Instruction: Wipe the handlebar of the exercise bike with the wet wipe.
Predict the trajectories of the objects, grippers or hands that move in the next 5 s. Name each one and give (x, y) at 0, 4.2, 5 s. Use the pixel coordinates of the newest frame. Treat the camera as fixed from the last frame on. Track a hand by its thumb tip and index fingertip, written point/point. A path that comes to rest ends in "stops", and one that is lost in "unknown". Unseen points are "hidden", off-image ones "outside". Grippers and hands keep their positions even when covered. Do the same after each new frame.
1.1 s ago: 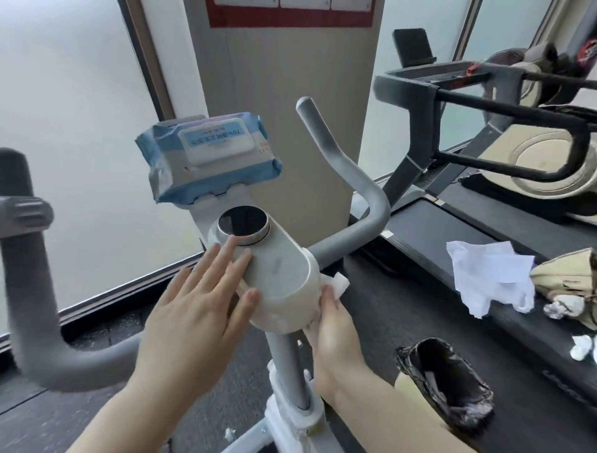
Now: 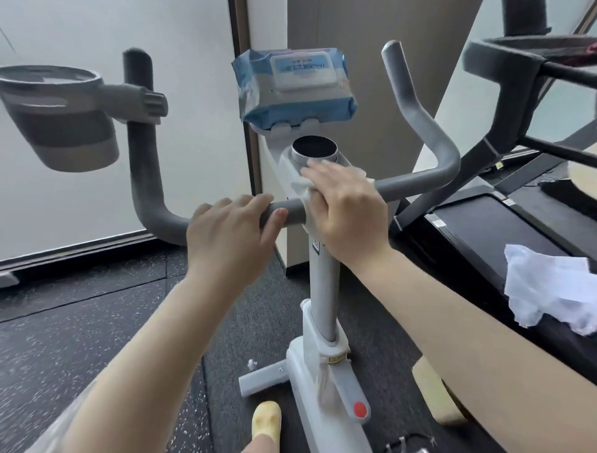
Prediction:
white wet wipe: (312, 187) hidden (347, 287)

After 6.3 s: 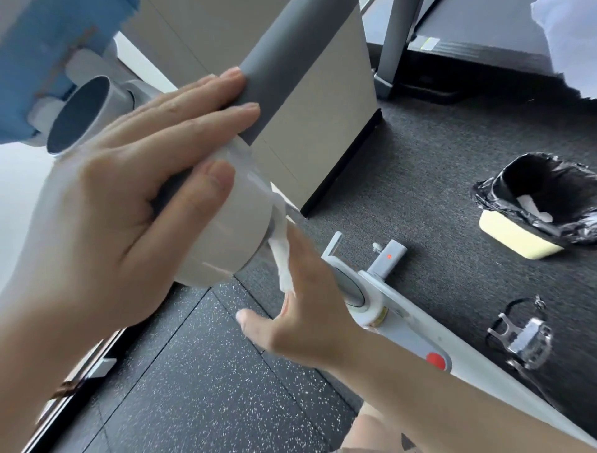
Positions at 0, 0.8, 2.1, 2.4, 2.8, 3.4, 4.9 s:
white wet wipe: (281, 250) (285, 239) (313, 245) (312, 248) (349, 192) (84, 219) outside
left hand: (224, 157)/(261, 109) (220, 156)/(254, 108) (217, 149)/(250, 102) (191, 167)/(223, 117) (80, 320)/(76, 246) (47, 371)/(67, 298) outside
right hand: (247, 307)/(252, 212) (252, 304)/(253, 206) (275, 294)/(279, 256) (294, 298)/(293, 280) (334, 191)/(302, 180) (82, 261)/(100, 168) outside

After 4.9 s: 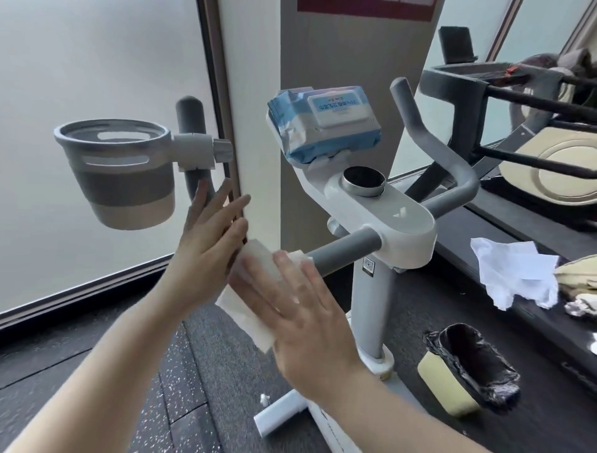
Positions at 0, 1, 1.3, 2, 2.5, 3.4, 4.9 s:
white wet wipe: (254, 294) (346, 264) (359, 289) (362, 295) (362, 285) (359, 307) (410, 297)
left hand: (244, 221)/(252, 194) (281, 244)/(281, 227) (282, 250)/(289, 239) (297, 288)/(314, 252) (313, 275)/(331, 249) (319, 268)/(338, 246) (330, 269)/(343, 249)
right hand: (277, 328)/(243, 269) (372, 279)/(355, 236) (389, 283)/(356, 267) (378, 310)/(356, 280) (382, 298)/(364, 264) (379, 326)/(348, 300) (427, 286)/(401, 273)

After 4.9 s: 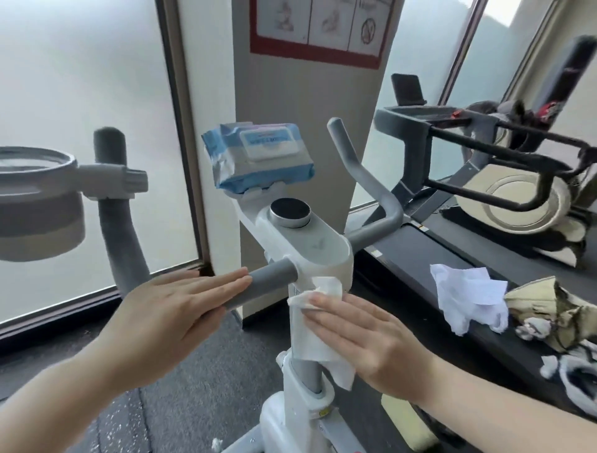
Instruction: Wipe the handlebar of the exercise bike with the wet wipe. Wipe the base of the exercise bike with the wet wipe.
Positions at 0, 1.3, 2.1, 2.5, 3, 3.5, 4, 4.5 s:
white wet wipe: (317, 329) (233, 292) (327, 316) (328, 338) (328, 377) (349, 438) (343, 442) outside
left hand: (229, 302)/(253, 281) (181, 279)/(193, 273) (270, 281)/(266, 252) (275, 287)/(270, 252) (317, 387)/(318, 327) (316, 412)/(294, 348) (328, 387)/(285, 342) (348, 452)/(363, 424)
right hand: (334, 317)/(309, 305) (243, 301)/(225, 275) (323, 319)/(305, 330) (322, 338)/(307, 351) (330, 395)/(324, 380) outside/(347, 445) outside/(356, 436) outside

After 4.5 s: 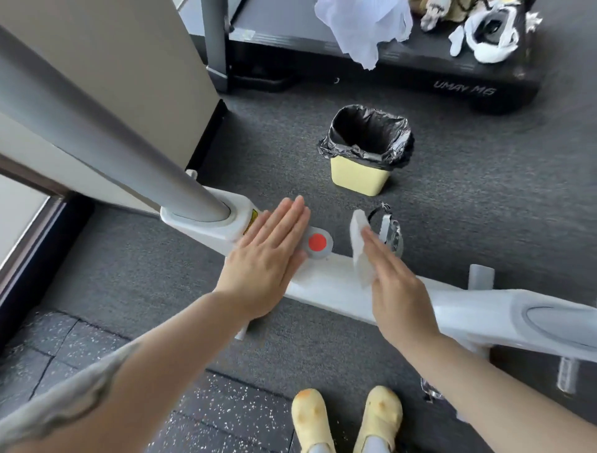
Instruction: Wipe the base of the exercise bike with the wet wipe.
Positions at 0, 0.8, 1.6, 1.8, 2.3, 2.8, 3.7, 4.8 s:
white wet wipe: (360, 243) (312, 239) (308, 275) (336, 254) (394, 277) (335, 256) (358, 275) (376, 294)
left hand: (302, 246)/(303, 206) (299, 245)/(315, 204) (271, 216)/(277, 206) (271, 214)/(277, 209) stops
right hand: (382, 274)/(360, 231) (322, 272)/(322, 228) (314, 296)/(316, 268) (326, 271)/(336, 254) (390, 296)/(406, 274) (325, 268)/(330, 251) (365, 297)/(363, 268) (362, 320)/(381, 291)

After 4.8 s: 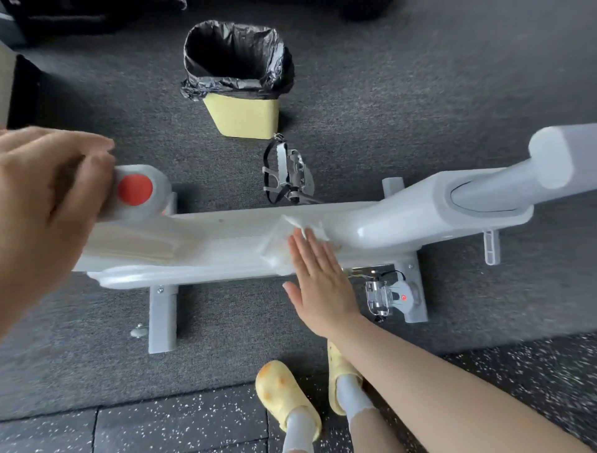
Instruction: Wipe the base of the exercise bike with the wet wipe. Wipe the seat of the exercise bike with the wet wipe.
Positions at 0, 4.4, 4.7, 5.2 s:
white wet wipe: (291, 241) (350, 250) outside (498, 130)
right hand: (285, 277)/(296, 234) (367, 287)/(351, 242) outside (531, 179)/(494, 147)

